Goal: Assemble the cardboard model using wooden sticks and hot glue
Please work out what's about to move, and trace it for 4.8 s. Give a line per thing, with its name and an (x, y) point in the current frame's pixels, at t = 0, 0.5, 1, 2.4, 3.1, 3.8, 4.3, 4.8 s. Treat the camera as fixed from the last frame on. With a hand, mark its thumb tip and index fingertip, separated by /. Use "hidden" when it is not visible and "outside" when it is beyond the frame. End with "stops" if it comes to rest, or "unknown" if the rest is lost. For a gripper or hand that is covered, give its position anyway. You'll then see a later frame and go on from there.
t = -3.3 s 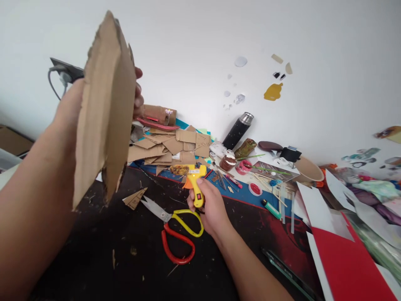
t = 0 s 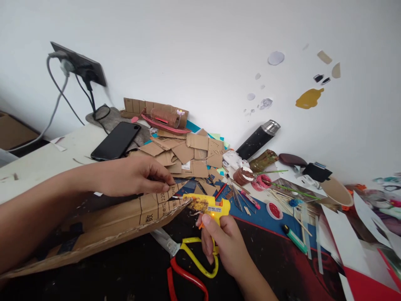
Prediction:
cardboard boat hull model: (110, 226) (111, 226) (111, 226) (111, 227) (162, 211) (191, 229) (197, 237) (199, 228)
yellow hot glue gun: (212, 210) (212, 209) (213, 208) (209, 212) (227, 199) (230, 201) (226, 200) (233, 200)
left hand: (172, 192)/(171, 196) (169, 191)/(168, 194) (171, 189)/(167, 193) (170, 195)/(169, 199) (178, 169)/(167, 166) (191, 183)/(181, 184) (196, 188)/(185, 189) (205, 199)/(198, 193)
right hand: (203, 211)/(195, 232) (203, 210)/(196, 231) (205, 210)/(198, 232) (200, 215)/(193, 236) (221, 198)/(209, 213) (227, 201)/(212, 210) (209, 209)/(206, 205) (222, 200)/(213, 199)

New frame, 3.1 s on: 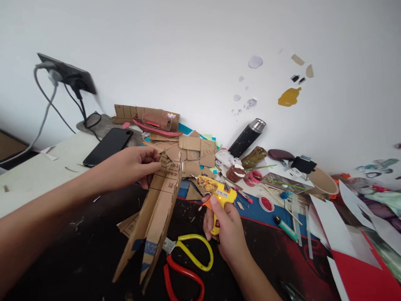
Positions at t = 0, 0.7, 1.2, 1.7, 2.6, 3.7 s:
cardboard boat hull model: (157, 211) (185, 226) (191, 232) (193, 224) (203, 225) (127, 123)
yellow hot glue gun: (218, 195) (221, 196) (217, 196) (224, 195) (225, 195) (244, 193)
left hand: (170, 169)/(159, 168) (184, 182)/(174, 184) (188, 187)/(177, 188) (196, 196)/(190, 191) (200, 218)/(196, 208) (153, 137)/(148, 117)
right hand: (212, 193)/(203, 210) (216, 196)/(205, 207) (200, 205)/(199, 202) (213, 195)/(206, 196) (216, 194)/(202, 190) (244, 184)/(227, 192)

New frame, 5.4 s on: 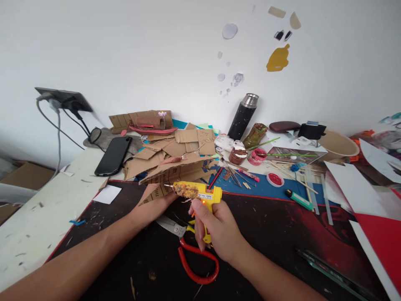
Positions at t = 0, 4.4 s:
cardboard boat hull model: (170, 174) (134, 144)
yellow hot glue gun: (202, 196) (230, 178)
left hand: (189, 189)/(182, 180) (153, 141)/(164, 133)
right hand: (193, 197)/(189, 218) (233, 167)/(213, 180)

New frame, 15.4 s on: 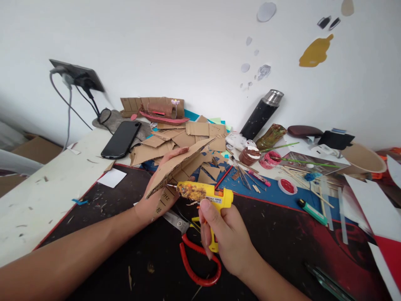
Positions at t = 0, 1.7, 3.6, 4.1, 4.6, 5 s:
cardboard boat hull model: hidden hidden hidden (88, 96) (137, 109) (165, 161)
yellow hot glue gun: (210, 198) (210, 198) (215, 195) (173, 220) (151, 237) (151, 251)
right hand: (201, 196)/(198, 227) (200, 196)/(202, 234) (204, 195)/(199, 215) (163, 236)/(176, 223) (140, 268)/(161, 230) (174, 227)/(173, 232)

